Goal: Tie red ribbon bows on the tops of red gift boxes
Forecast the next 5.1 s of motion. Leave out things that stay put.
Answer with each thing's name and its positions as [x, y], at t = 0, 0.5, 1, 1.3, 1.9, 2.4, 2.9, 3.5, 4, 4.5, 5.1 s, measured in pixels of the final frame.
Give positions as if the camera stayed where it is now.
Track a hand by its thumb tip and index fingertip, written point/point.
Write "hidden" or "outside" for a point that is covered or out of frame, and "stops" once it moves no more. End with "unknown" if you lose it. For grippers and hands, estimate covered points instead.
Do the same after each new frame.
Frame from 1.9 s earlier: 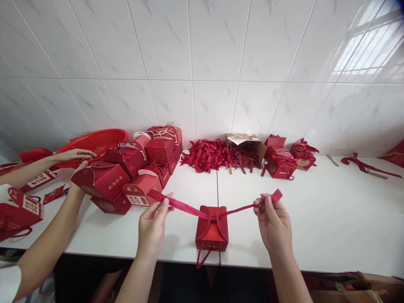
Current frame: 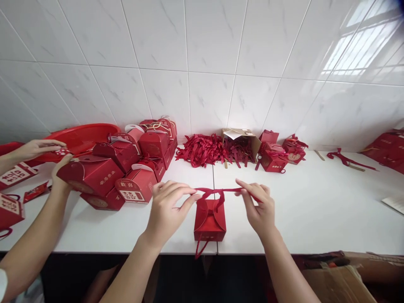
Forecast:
small red gift box: [210, 221] [210, 221] [210, 218] [210, 217] [213, 218] [217, 222] stops
red satin ribbon: [215, 191] [210, 212] [210, 210] [209, 210] [211, 213] [215, 213] [217, 215] stops
left hand: [195, 196]/[194, 197] [172, 215]/[169, 213] [204, 210]/[197, 203] [204, 210]/[197, 202] [191, 228]/[190, 232] [208, 216]/[218, 212] [213, 218]/[221, 224] [211, 222]/[216, 223] [213, 217]/[217, 220] [214, 217]/[222, 211] [211, 218]/[217, 219]
right hand: [242, 191]/[234, 183] [252, 211]/[254, 198] [214, 222]/[212, 199] [212, 221]/[212, 200] [233, 214]/[235, 222] [219, 214]/[217, 219] [222, 222]/[225, 223] [223, 226]/[225, 227] [224, 224]/[226, 227] [224, 220]/[227, 229] [222, 223]/[226, 230]

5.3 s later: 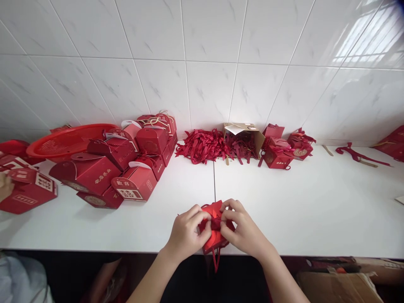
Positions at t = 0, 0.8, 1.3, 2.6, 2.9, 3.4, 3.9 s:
small red gift box: [214, 227] [213, 227] [213, 227] [214, 235] [271, 161] stops
red satin ribbon: [215, 221] [216, 221] [213, 220] [214, 223] [276, 152] stops
white and red printed card: hidden hidden hidden [389, 155] [389, 155] [389, 155] [291, 192]
left hand: [205, 221]/[210, 222] [212, 224]/[208, 228] [204, 213]/[197, 225] [186, 212]/[193, 200] [195, 212]/[190, 201] [205, 219]/[205, 209] [208, 220]/[209, 208]
right hand: [225, 224]/[226, 231] [227, 224]/[224, 224] [229, 221]/[230, 229] [225, 248]/[238, 198] [254, 202]/[285, 194] [234, 213]/[239, 201] [268, 197]/[281, 190]

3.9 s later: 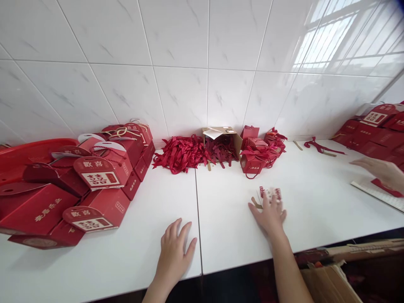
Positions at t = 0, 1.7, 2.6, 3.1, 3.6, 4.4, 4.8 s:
white and red printed card: [270, 196] hidden [211, 164] stops
pile of red ribbons: [181, 154] [181, 154] [181, 154] [181, 154] [181, 154] [178, 165] [173, 195]
left hand: [192, 239]/[192, 224] [190, 237]/[190, 224] [190, 235]/[191, 222] [190, 237]/[191, 224] [189, 198]/[184, 190] [186, 220]/[177, 206] [169, 285]/[166, 255]

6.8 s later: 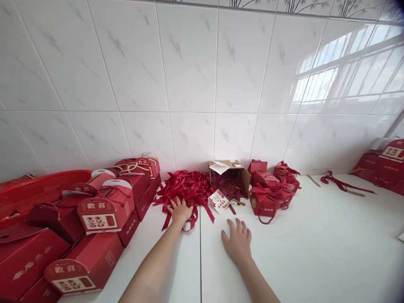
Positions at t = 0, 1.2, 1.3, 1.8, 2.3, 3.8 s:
pile of red ribbons: [185, 192] [179, 249] [179, 236] [185, 188] hidden [175, 212]
left hand: [192, 205]/[183, 198] outside/[186, 273] [186, 277]/[185, 250] [193, 200]/[191, 195] unknown
right hand: [225, 231]/[229, 222] [227, 237]/[231, 226] [227, 237]/[230, 225] [225, 232]/[229, 223] [225, 230]/[228, 222] [221, 216]/[206, 219]

